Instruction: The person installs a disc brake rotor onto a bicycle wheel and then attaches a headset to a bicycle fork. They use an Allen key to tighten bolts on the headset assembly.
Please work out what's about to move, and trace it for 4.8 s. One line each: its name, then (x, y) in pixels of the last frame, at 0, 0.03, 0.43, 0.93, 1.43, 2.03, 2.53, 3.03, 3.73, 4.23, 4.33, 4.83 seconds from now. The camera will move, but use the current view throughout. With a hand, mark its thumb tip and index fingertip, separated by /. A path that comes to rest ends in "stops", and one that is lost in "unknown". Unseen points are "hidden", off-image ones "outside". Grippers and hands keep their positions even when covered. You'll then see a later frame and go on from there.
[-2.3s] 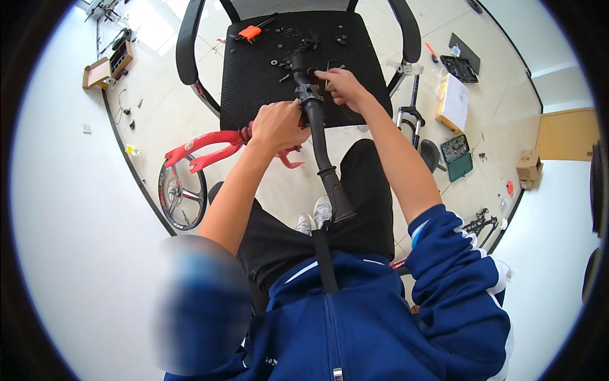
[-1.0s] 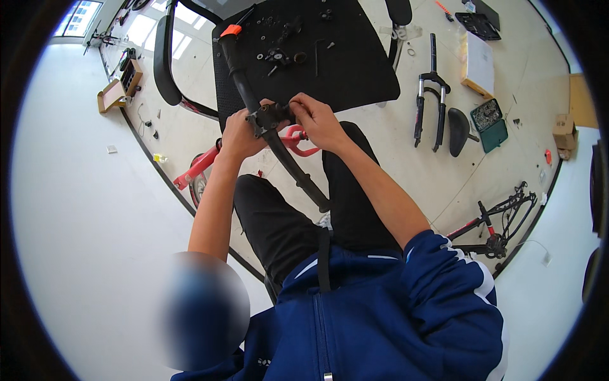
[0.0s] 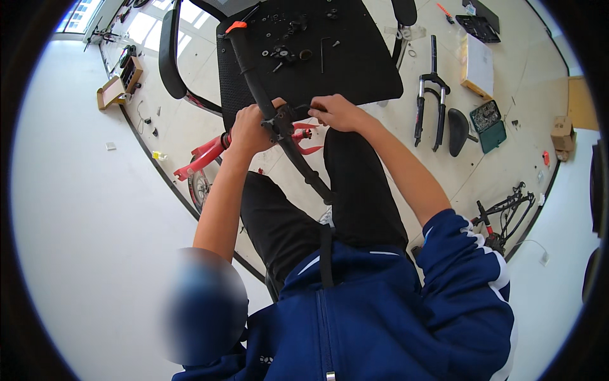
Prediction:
large black Allen key: (315, 108) (315, 109) (315, 106) (314, 103) (312, 108) (309, 115) (294, 96) (340, 66) (313, 79) stops
left hand: (284, 127)/(283, 108) (284, 128)/(283, 109) (284, 130)/(286, 104) (282, 123)/(278, 108) (276, 127)/(276, 108) (280, 125)/(276, 108) (283, 117)/(272, 104) (282, 114)/(270, 107) (281, 113)/(269, 105) (279, 115)/(268, 105) (279, 115)/(268, 105) (275, 118)/(268, 102)
right hand: (310, 113)/(314, 112) (309, 113)/(314, 112) (273, 87)/(280, 61) (308, 106)/(304, 102) (295, 102)/(294, 105) (294, 108)/(293, 106) (293, 96)/(293, 91) (324, 70)/(325, 66) (290, 89)/(290, 92) (289, 92)/(286, 92) (289, 91)/(286, 89) (288, 87)/(290, 84)

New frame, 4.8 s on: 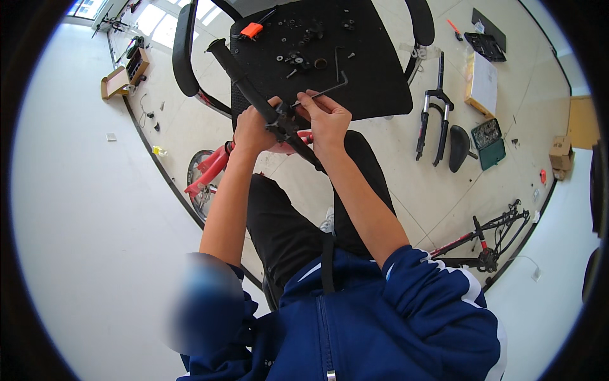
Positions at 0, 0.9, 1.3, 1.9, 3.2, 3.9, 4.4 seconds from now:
black handlebar and stem with red fork assembly: (281, 125) (281, 116) (282, 112) (280, 111) (280, 119) stops
large black Allen key: (325, 91) (305, 74) (302, 66) (303, 69) (313, 67) (285, 81) (309, 73)
left hand: (285, 124)/(279, 107) (279, 118)/(274, 105) (277, 116)/(272, 102) (271, 117)/(269, 96) (273, 119)/(268, 101) (274, 122)/(267, 105) (273, 122)/(268, 99)
right hand: (301, 95)/(304, 91) (288, 85)/(287, 87) (290, 81)/(291, 78) (284, 78)/(284, 74) (293, 77)/(286, 76) (278, 97)/(282, 98) (306, 67)/(300, 83)

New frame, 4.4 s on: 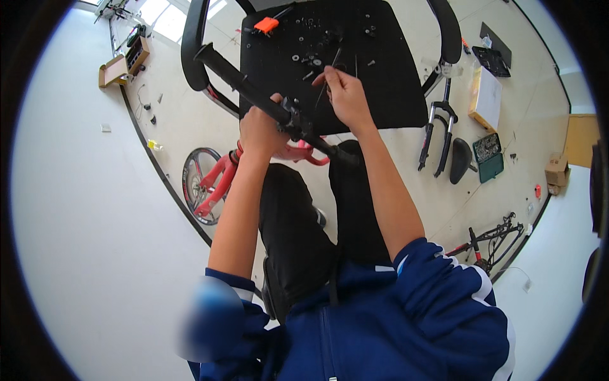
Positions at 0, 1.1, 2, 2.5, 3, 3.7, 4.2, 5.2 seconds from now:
left hand: (284, 125)/(282, 100) (299, 113)/(284, 110) (296, 113)/(283, 109) (293, 115)/(281, 109) (292, 118)/(282, 109) (287, 119)/(279, 102) stops
right hand: (327, 70)/(318, 86) (310, 78)/(304, 81) (305, 86)/(308, 93) (300, 88)/(304, 96) (298, 89)/(299, 94) (296, 92)/(298, 87) (303, 84)/(301, 74) (302, 88)/(303, 82)

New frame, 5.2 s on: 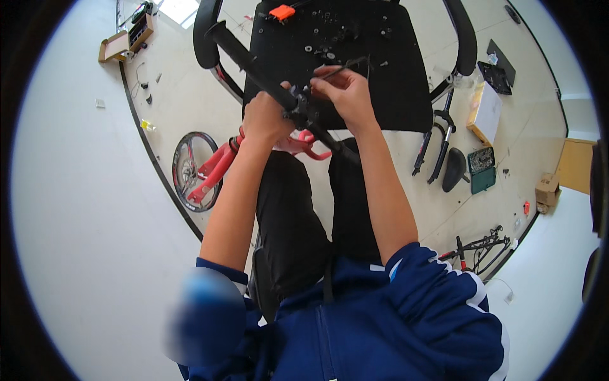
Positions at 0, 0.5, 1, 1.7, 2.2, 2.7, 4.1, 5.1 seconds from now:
black handlebar and stem with red fork assembly: (299, 111) (301, 112) (302, 113) (305, 115) (306, 116) (314, 118) (318, 119) (312, 117)
large black Allen key: (339, 70) (351, 72) (317, 76) (318, 77) (315, 79) (323, 81) (323, 89) (322, 87)
left hand: (291, 112)/(289, 91) (293, 115)/(289, 97) (294, 117)/(291, 95) (299, 114)/(292, 98) (300, 112)/(294, 94) (300, 122)/(300, 97) (306, 116)/(302, 98) (300, 119)/(299, 98)
right hand: (314, 79)/(314, 73) (327, 76)/(322, 75) (303, 88)/(312, 96) (309, 87)/(310, 90) (311, 85)/(316, 93) (317, 91)/(319, 100) (315, 85)/(322, 99) (317, 84)/(326, 101)

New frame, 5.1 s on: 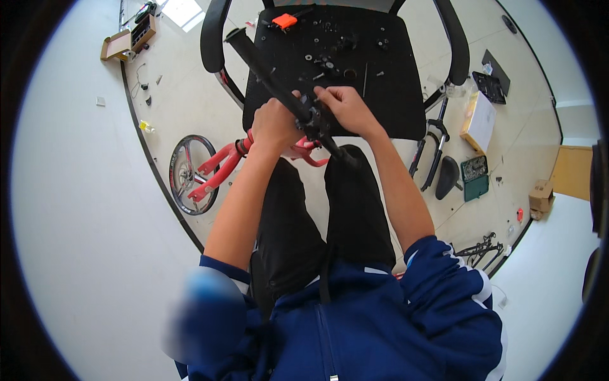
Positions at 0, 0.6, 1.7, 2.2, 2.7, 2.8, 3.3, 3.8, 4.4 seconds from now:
large black Allen key: (321, 94) (314, 91) (322, 90) (321, 87) (319, 85) (324, 91) (327, 81) (330, 89) (327, 84)

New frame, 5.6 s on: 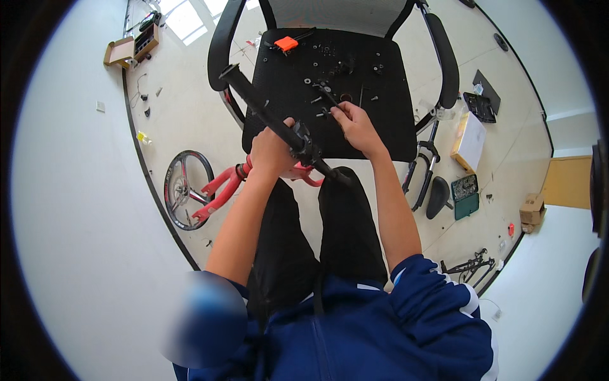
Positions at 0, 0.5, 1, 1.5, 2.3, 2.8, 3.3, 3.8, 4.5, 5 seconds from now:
black handlebar and stem with red fork assembly: (304, 149) (301, 143) (296, 141) (330, 145) (309, 153) (313, 167) (314, 165) (323, 176) (317, 169) (321, 169)
large black Allen key: (332, 99) (334, 107) (329, 102) (345, 111) stops
thin Allen key: (362, 94) (362, 94) (362, 94) (362, 94) (362, 94) (362, 94) (361, 98) (365, 108) (333, 168) (328, 168)
metal bolt with cross-shaped barrel nut: (323, 113) (327, 114) (326, 110) (338, 114) stops
left hand: (296, 148)/(293, 127) (302, 145)/(299, 136) (288, 145)/(284, 129) (317, 150)/(311, 149) (310, 168)/(293, 156) (312, 180)/(305, 172) (313, 174)/(308, 166) (322, 178)/(315, 169) stops
right hand: (332, 110)/(332, 116) (333, 114)/(340, 118) (332, 114)/(339, 112) (318, 159)/(325, 131) (304, 168)/(308, 164) (306, 182)/(311, 165) (352, 97)/(361, 93) (363, 98)/(366, 95) (342, 166)/(342, 159) (343, 171)/(339, 164)

